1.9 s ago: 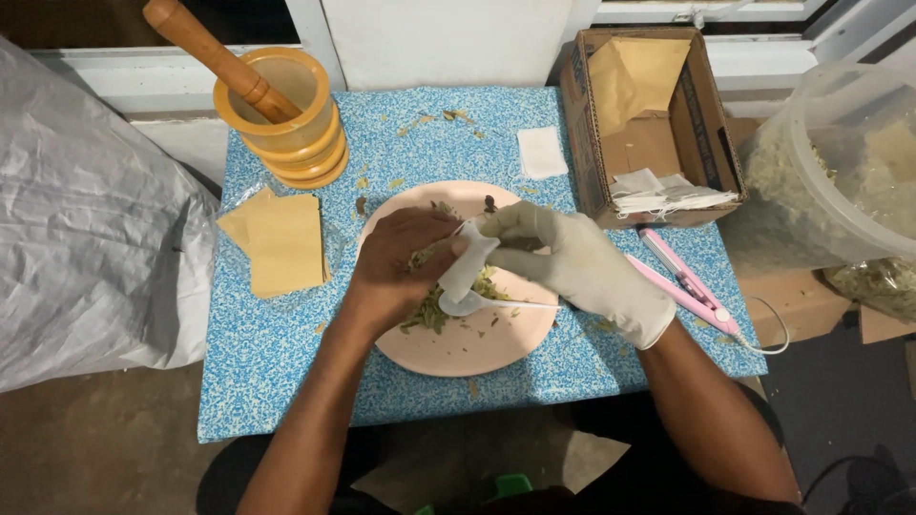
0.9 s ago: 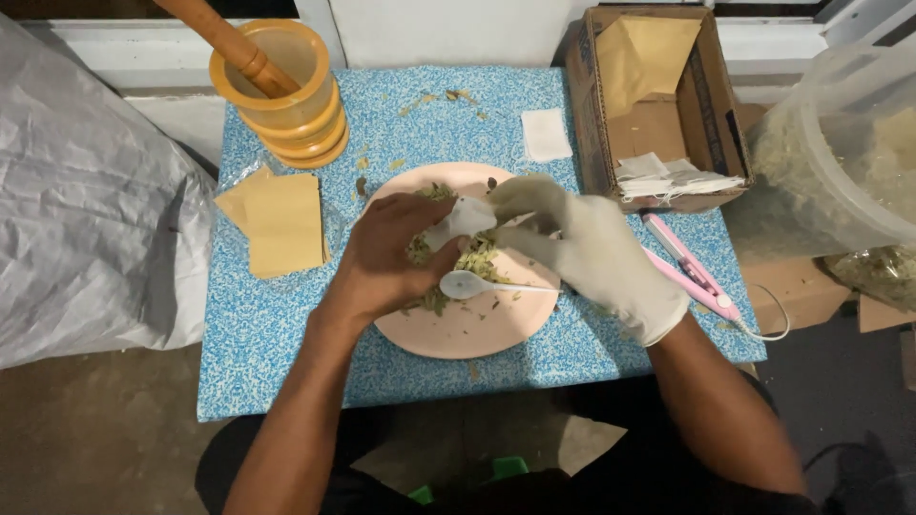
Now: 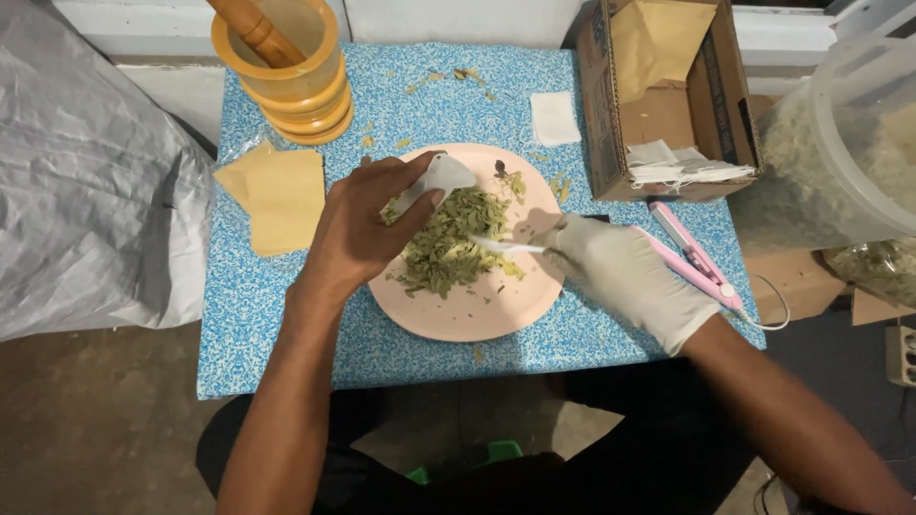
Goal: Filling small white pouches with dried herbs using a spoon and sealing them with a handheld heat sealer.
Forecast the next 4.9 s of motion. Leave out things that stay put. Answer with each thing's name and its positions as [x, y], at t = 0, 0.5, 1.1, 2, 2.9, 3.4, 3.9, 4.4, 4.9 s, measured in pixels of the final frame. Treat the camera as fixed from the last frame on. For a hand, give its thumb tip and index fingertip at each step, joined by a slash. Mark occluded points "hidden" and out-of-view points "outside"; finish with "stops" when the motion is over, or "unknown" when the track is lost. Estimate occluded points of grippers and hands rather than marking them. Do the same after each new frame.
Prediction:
small white pouch: [439, 179] [438, 177] [439, 179] [451, 200] [478, 221] [481, 223] [484, 226] [476, 221] [477, 222]
white plastic spoon: [505, 248] [468, 316] [500, 269] [537, 210] [546, 188] [540, 197] [533, 211] [541, 204] [548, 202]
left hand: [439, 192]/[437, 150] [439, 191]/[435, 150] [438, 194]/[436, 149] [448, 214]/[452, 174] [476, 228]/[477, 189] [477, 233]/[484, 189] [481, 240]/[492, 194] [472, 231]/[483, 176] [467, 225]/[479, 186]
right hand: [543, 256]/[545, 252] [498, 312]/[492, 311] [537, 254]/[541, 278] [571, 210]/[558, 204] [582, 186]/[564, 177] [575, 197]/[559, 187] [569, 209]/[554, 204] [581, 205]/[564, 196] [589, 203]/[571, 191]

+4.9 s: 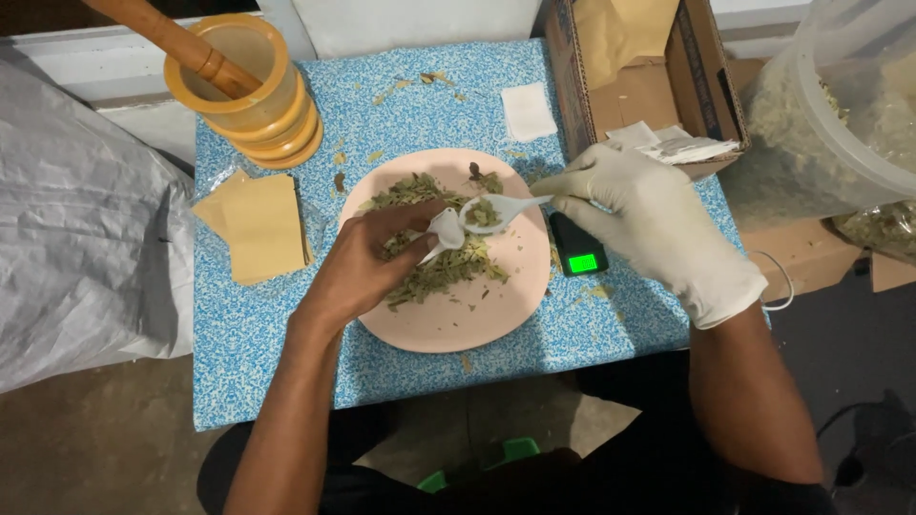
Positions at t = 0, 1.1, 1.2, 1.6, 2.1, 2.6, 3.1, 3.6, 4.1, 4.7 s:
small white pouch: [444, 233] [453, 245] [455, 245] [455, 247] [448, 233] [460, 242] [470, 232] [457, 228] [443, 227] [418, 213]
white plastic spoon: [510, 207] [498, 229] [497, 231] [492, 237] [499, 207] [511, 204] [508, 220] [511, 206] [498, 215] [551, 234]
left hand: [433, 238]/[444, 196] [458, 271]/[460, 205] [454, 269]/[460, 209] [453, 261]/[463, 219] [439, 242]/[457, 202] [467, 264]/[471, 200] [467, 250]/[470, 203] [480, 263]/[454, 185] [446, 244]/[444, 188] [421, 236]/[416, 174]
right hand: [556, 202]/[538, 192] [528, 228]/[515, 217] [519, 228]/[519, 223] [509, 241]/[489, 221] [531, 206]/[541, 92] [518, 179]/[499, 186] [510, 216]/[494, 211] [519, 203]/[496, 211] [517, 210]/[493, 212] [569, 217]/[551, 233]

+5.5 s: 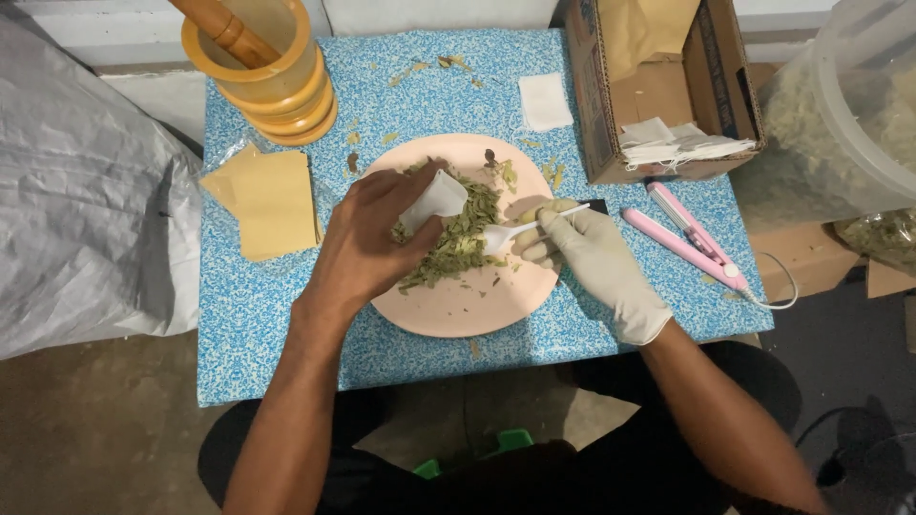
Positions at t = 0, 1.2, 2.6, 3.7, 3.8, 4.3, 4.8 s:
small white pouch: [435, 202] [455, 213] [415, 186] [430, 202] [430, 202] [440, 210] [458, 221]
white plastic spoon: [528, 226] [554, 168] [556, 247] [530, 227] [530, 230] [555, 211] [571, 177]
left hand: [439, 222]/[439, 167] [457, 236]/[456, 180] [419, 213]/[419, 136] [434, 225]/[438, 162] [436, 224]/[436, 166] [445, 232]/[442, 174] [466, 244]/[465, 182]
right hand: [538, 210]/[520, 221] [589, 145]/[560, 157] [572, 222]/[558, 238] [545, 215]/[527, 221] [542, 215]/[525, 223] [579, 192]/[552, 201] [606, 161]/[573, 165]

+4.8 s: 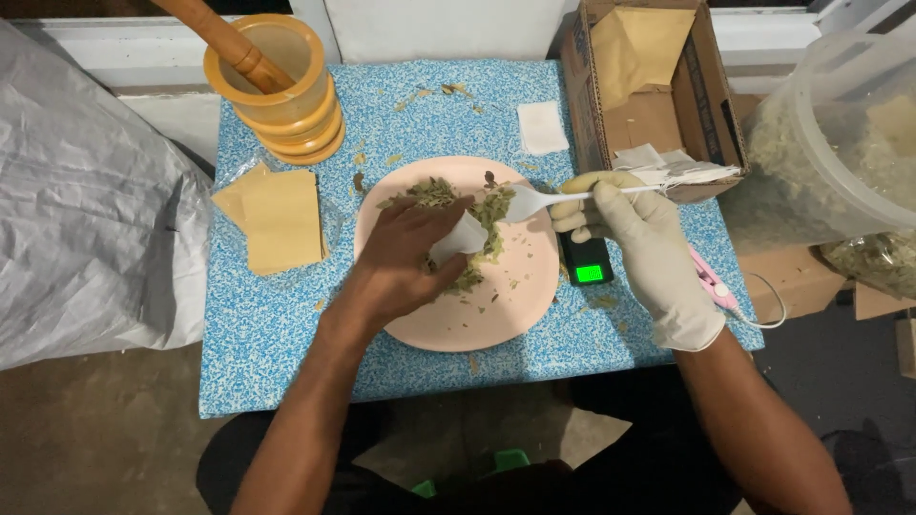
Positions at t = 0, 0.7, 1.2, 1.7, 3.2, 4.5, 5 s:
small white pouch: [459, 237] [456, 238] [460, 233] [459, 231] [418, 206] [434, 220] [451, 231]
white plastic spoon: [567, 197] [534, 209] [522, 214] [520, 214] [501, 282] [537, 249] [544, 205]
left hand: [467, 260]/[467, 201] [463, 260]/[468, 193] [463, 254]/[468, 190] [462, 251]/[471, 188] [420, 228]/[424, 155] [431, 244]/[439, 181] [452, 254]/[461, 186]
right hand: [599, 183]/[569, 187] [555, 196]/[536, 195] [540, 208]/[520, 200] [542, 207]/[519, 196] [512, 271]/[507, 280] [561, 236]/[539, 237] [570, 198]/[547, 194]

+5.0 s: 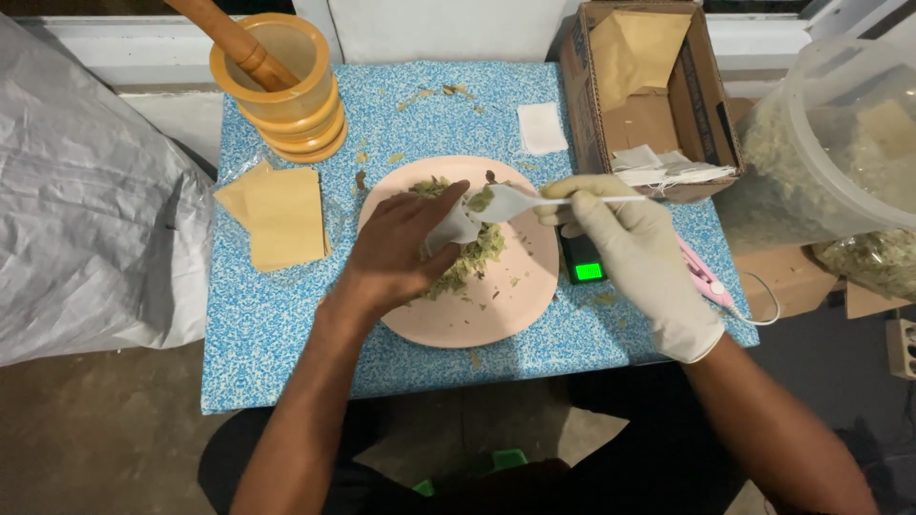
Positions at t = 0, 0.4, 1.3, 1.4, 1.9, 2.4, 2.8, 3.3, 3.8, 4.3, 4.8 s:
small white pouch: [454, 227] [452, 223] [432, 212] [433, 213] [435, 216] [450, 224] [450, 227] [439, 214] stops
white plastic spoon: [547, 202] [525, 210] [537, 227] [534, 227] [540, 223] [562, 194] [532, 202] [557, 202] [525, 272] [503, 265] [513, 267]
left hand: [455, 251]/[464, 183] [452, 242]/[458, 180] [429, 237]/[437, 171] [427, 236]/[437, 171] [430, 238]/[444, 174] [449, 248]/[459, 180] [453, 248]/[460, 180] [438, 238]/[444, 167] [430, 227]/[439, 162] [428, 231]/[439, 164] [430, 232]/[442, 169]
right hand: [572, 195]/[549, 191] [548, 209]/[525, 200] [550, 216]/[530, 220] [543, 215]/[523, 222] [561, 208]/[538, 215] [596, 179]/[567, 183] [552, 195]/[531, 188] [578, 192]/[555, 189] [545, 252]/[533, 264] [514, 250]/[507, 260] [531, 252]/[512, 258]

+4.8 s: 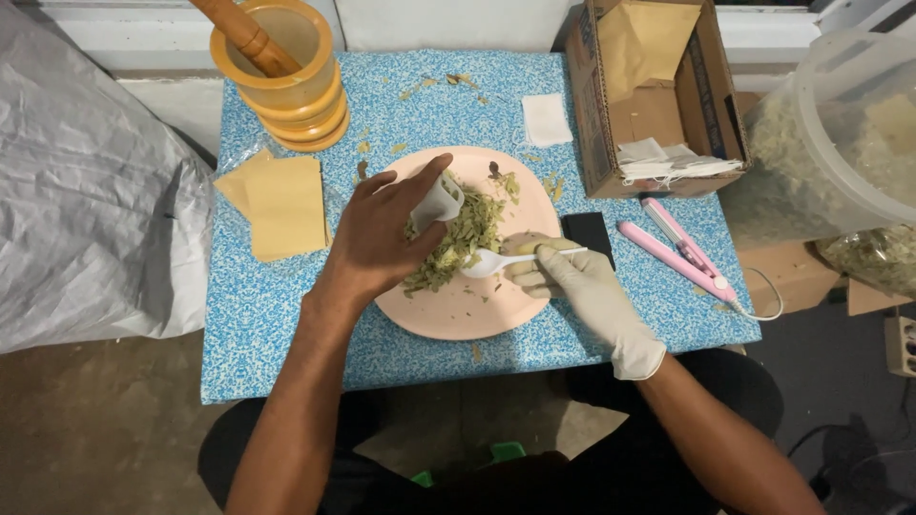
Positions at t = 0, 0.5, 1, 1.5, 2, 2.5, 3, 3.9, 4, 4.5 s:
small white pouch: [438, 200] [445, 209] [455, 218] [447, 209] [441, 202] [447, 203] [462, 207] [489, 201] stops
white plastic spoon: [517, 259] [552, 232] [544, 197] [554, 194] [519, 248] [509, 261] stops
left hand: [433, 222]/[447, 159] [443, 233]/[452, 162] [457, 240]/[465, 170] [449, 235]/[452, 161] [444, 223]/[445, 150] [449, 221]/[452, 154] [463, 220]/[464, 157] [459, 206]/[470, 191] [458, 202]/[465, 195] [455, 190]/[466, 178]
right hand: [535, 244]/[516, 251] [582, 220]/[556, 226] [560, 191]/[537, 185] [573, 201]/[552, 191] [518, 284]/[512, 264] [494, 323]/[495, 270] [504, 255]/[517, 233] [518, 187]/[507, 173] [514, 193]/[503, 174] [523, 187]/[506, 168]

